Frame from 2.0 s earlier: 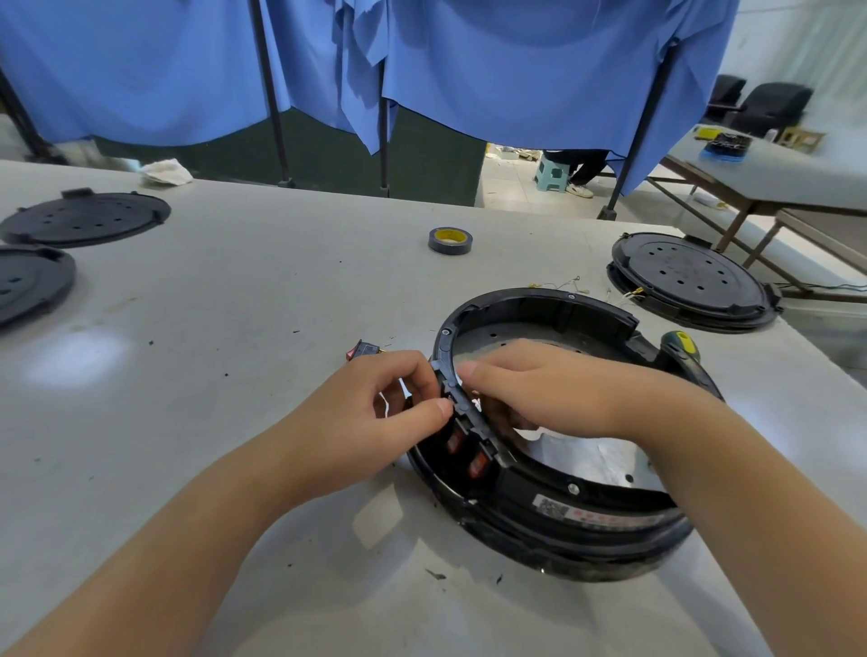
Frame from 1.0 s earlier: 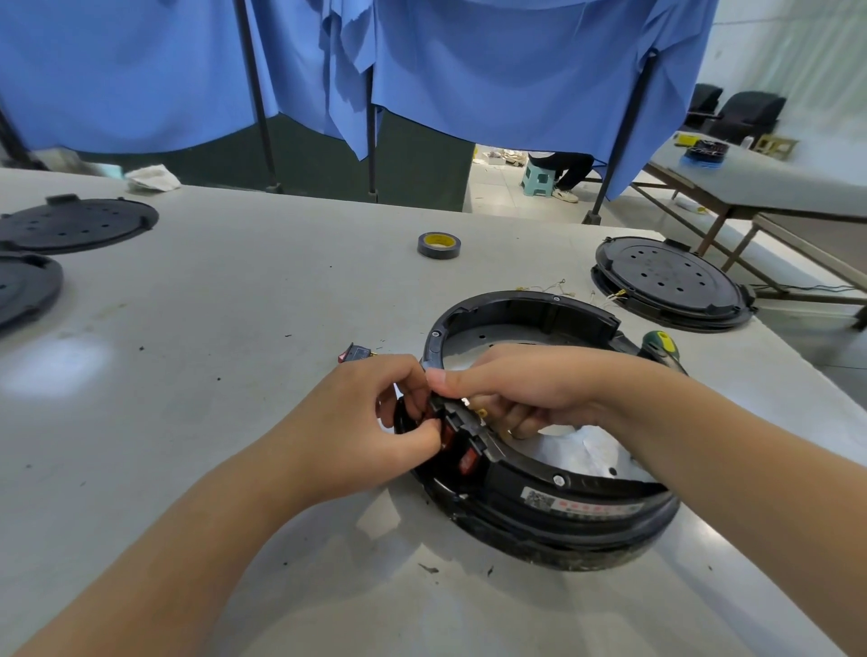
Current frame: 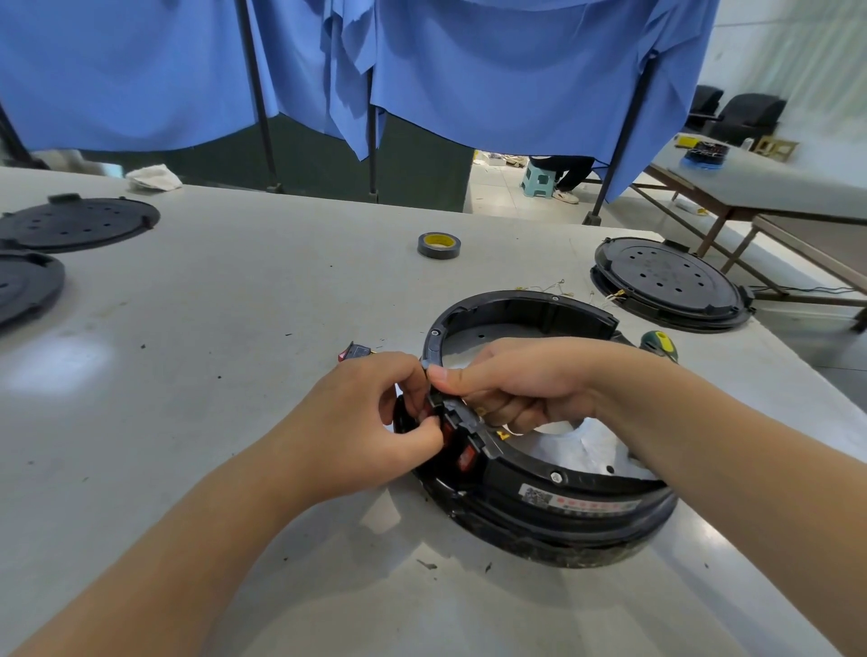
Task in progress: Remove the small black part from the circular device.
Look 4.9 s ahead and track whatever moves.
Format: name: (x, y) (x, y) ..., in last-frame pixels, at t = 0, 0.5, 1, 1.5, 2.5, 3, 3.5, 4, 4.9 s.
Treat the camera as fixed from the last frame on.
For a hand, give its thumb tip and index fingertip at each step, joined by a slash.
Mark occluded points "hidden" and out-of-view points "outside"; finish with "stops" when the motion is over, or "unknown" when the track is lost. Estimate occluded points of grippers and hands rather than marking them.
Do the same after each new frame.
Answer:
small black rocker switch: hidden hidden (430, 406) (432, 406) (428, 410) (394, 388) (363, 380) hidden hidden
left hand: (437, 419)/(421, 417) (435, 420)/(417, 417) (434, 422)/(407, 416) (433, 422)/(402, 414) (425, 423)/(406, 419) (385, 395)/(389, 403) (362, 383)/(345, 394) (375, 350)/(381, 329) (465, 432)/(438, 449)
right hand: (421, 373)/(498, 398) (444, 385)/(498, 397) (446, 390)/(481, 401) (446, 386)/(472, 406) (443, 383)/(484, 401) (455, 392)/(470, 427) (466, 402)/(481, 421) (463, 401)/(489, 411) (431, 404)/(508, 423)

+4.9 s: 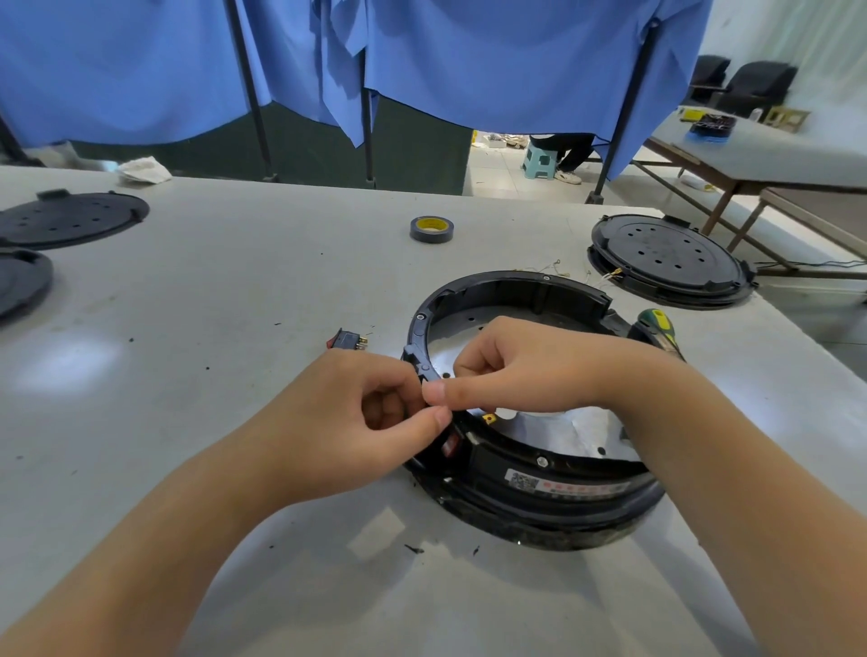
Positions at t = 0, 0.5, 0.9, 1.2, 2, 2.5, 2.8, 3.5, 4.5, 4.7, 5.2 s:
left hand: (445, 415)/(421, 433) (441, 419)/(417, 429) (437, 420)/(410, 430) (438, 419)/(409, 431) (436, 415)/(408, 425) (435, 415)/(407, 423) (436, 416)/(409, 425) (436, 434)/(404, 436) (426, 430)/(393, 430) (418, 430)/(389, 427) (417, 422)/(383, 426)
right hand: (414, 388)/(492, 405) (418, 388)/(491, 398) (411, 393)/(480, 401) (414, 390)/(474, 413) (416, 385)/(481, 403) (421, 389)/(480, 422) (415, 389)/(486, 391) (415, 386)/(450, 415) (417, 388)/(489, 394) (419, 388)/(480, 394) (417, 387)/(480, 396)

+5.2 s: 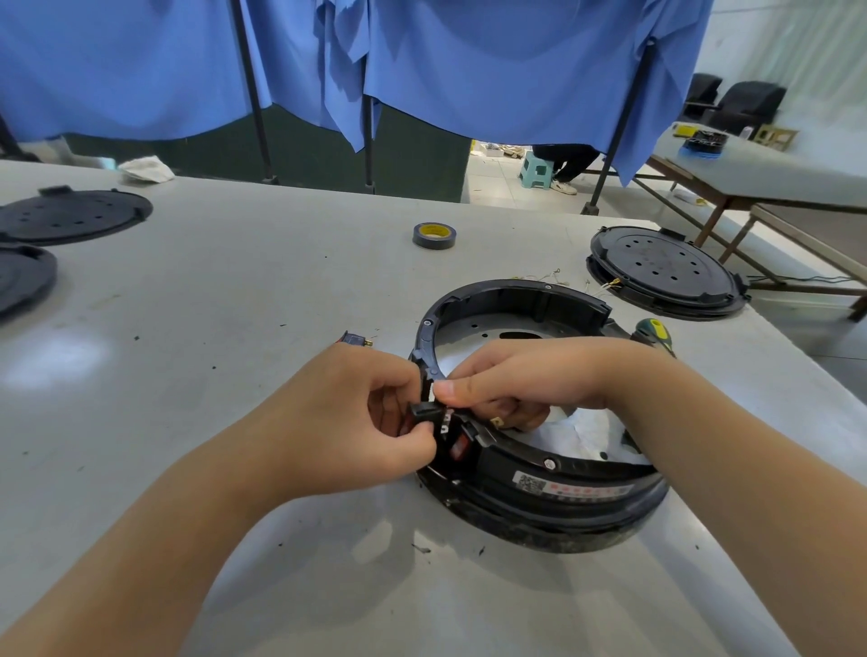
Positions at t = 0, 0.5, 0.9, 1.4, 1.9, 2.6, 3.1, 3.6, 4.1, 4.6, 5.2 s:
round black device housing with metal plate: (543, 420) (538, 419) (537, 419) (531, 409) (534, 392) (549, 395) stops
small black rocker switch: (424, 413) (365, 352) (326, 357) (333, 357) stops
small black rocker switch: (461, 446) (461, 446) (461, 446) (461, 446) (461, 446) (461, 446) (458, 412) (461, 412) (457, 415) (453, 414) (449, 414)
left hand: (427, 424)/(393, 428) (374, 362)/(339, 373) (330, 341)/(314, 376) (338, 340)/(330, 325) (433, 373)/(421, 373) (477, 432)/(430, 421) (473, 426)/(435, 424) stops
right hand: (427, 390)/(488, 400) (429, 385)/(496, 400) (429, 383)/(496, 402) (421, 371)/(487, 392) (415, 353)/(459, 381) (476, 351)/(538, 395) (473, 423)/(520, 422) (479, 422)/(523, 423) (452, 373)/(507, 421) (439, 348)/(494, 426) (438, 352)/(502, 420)

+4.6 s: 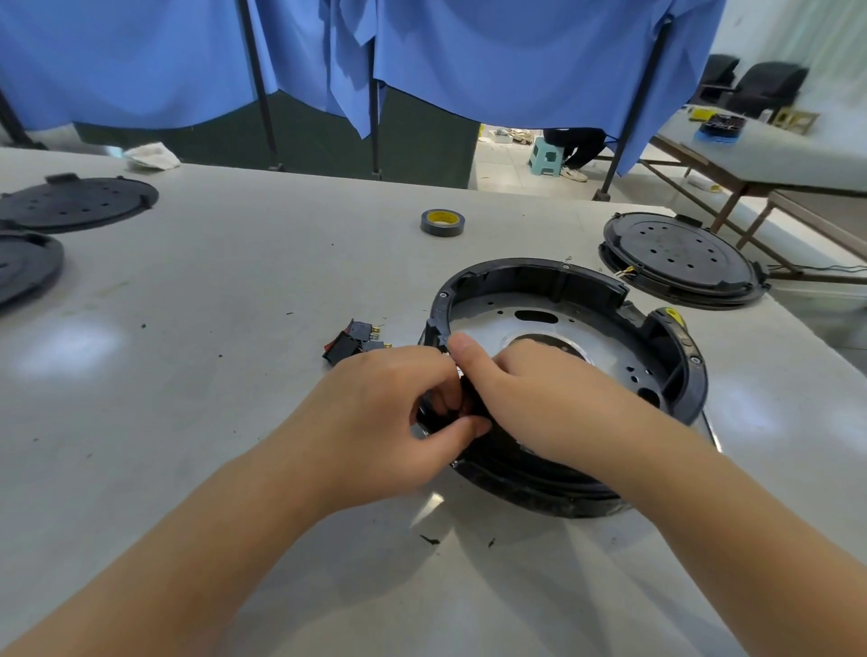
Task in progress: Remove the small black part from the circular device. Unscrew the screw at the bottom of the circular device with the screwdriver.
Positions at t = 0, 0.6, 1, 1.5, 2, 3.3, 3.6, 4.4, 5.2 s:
round black device housing with metal plate: (562, 387) (563, 387) (562, 387) (561, 386) (557, 386) (556, 388) (568, 388) (510, 351) (457, 286)
small black rocker switch: (465, 404) (460, 404) (456, 407) (434, 406) (356, 326) hidden hidden hidden hidden
left hand: (485, 418)/(454, 417) (484, 418)/(448, 414) (474, 418)/(448, 418) (451, 411)/(425, 419) (354, 312)/(362, 323) (495, 468)/(484, 324) (537, 451)/(490, 372) (457, 332)/(412, 341) (299, 225)/(371, 260)
right hand: (448, 337)/(505, 416) (447, 341)/(513, 410) (453, 340)/(508, 411) (456, 338)/(510, 407) (453, 348)/(513, 408) (497, 418)/(561, 448) (547, 353)/(555, 408) (612, 356)/(607, 244) (585, 277)/(587, 256)

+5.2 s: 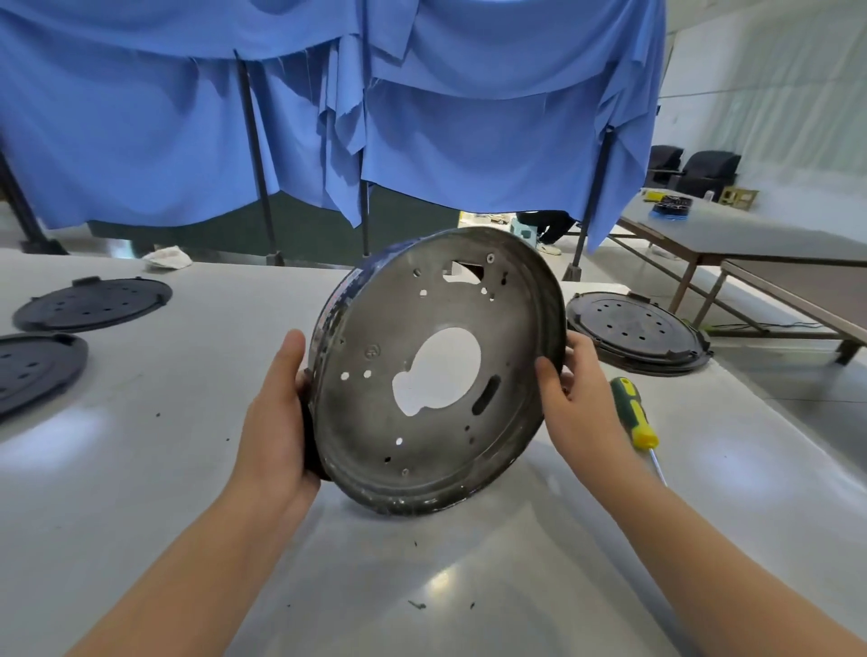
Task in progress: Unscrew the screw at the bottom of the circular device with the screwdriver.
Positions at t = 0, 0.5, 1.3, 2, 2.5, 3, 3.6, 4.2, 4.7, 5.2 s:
round black device housing with metal plate: (433, 371) (461, 398) (495, 419) (497, 440) (502, 439) (500, 439) (491, 438) (487, 438) (493, 440) (494, 438)
green and yellow screwdriver: (641, 429) (641, 429) (641, 429) (641, 429) (644, 418) (671, 387) (540, 353) (499, 366) (497, 369) (490, 369)
left hand: (305, 332)/(362, 354) (349, 348)/(358, 328) (398, 447)/(412, 424) (402, 437)/(397, 374) (460, 463)/(456, 443) (435, 449)/(448, 450) (436, 450)/(445, 464) (439, 453)/(441, 474) (441, 453)/(441, 475) (435, 455)/(449, 474)
right hand: (540, 357)/(540, 340) (577, 366)/(573, 390) (610, 383)/(607, 400) (602, 377)/(619, 413) (616, 415)/(643, 399) (652, 340)/(646, 344) (523, 258)/(531, 285) (507, 273)/(525, 320) (462, 291)/(503, 332) (439, 332)/(493, 333)

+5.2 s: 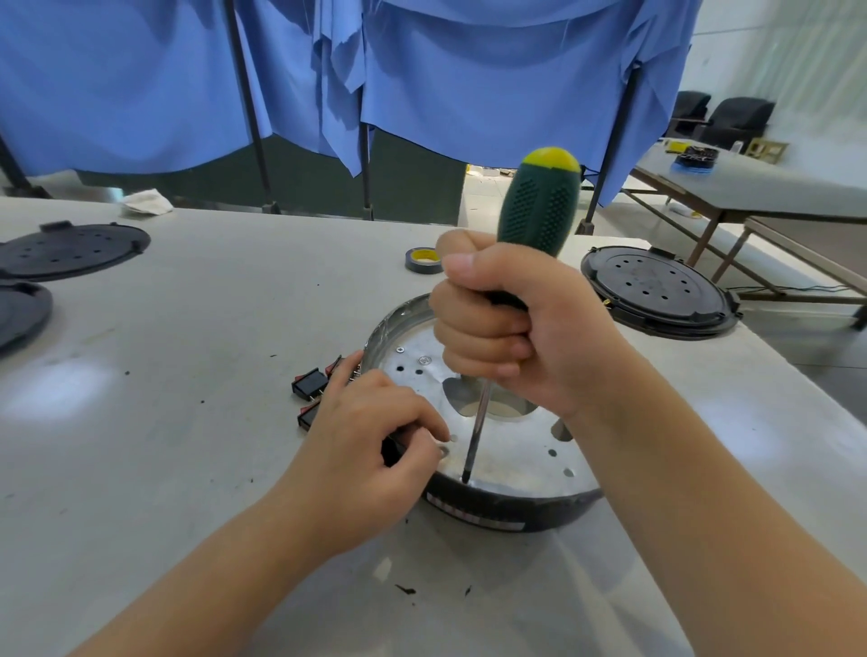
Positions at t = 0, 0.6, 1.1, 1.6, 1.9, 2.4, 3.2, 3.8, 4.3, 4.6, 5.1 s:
green and yellow screwdriver: (501, 329) (473, 321) (488, 310) (498, 319) (505, 316) (505, 320) (503, 315) (493, 315) (497, 315) stops
left hand: (429, 428)/(446, 448) (430, 427)/(444, 455) (449, 407)/(460, 424) (479, 425)/(514, 415) (493, 414)/(523, 407) (487, 427)/(499, 421) (491, 428)/(482, 418) (499, 431)/(473, 417) (494, 413)/(494, 407) (492, 384)/(516, 378) (489, 391)/(503, 387)
right hand: (435, 281)/(503, 284) (411, 231)/(414, 237) (457, 188)/(466, 153) (460, 207)/(487, 168) (484, 208)/(489, 167) (549, 210)/(485, 152) (539, 192)/(493, 157) (525, 207)/(489, 154) (517, 217)/(504, 133) (533, 222)/(503, 144) (525, 214)/(506, 133)

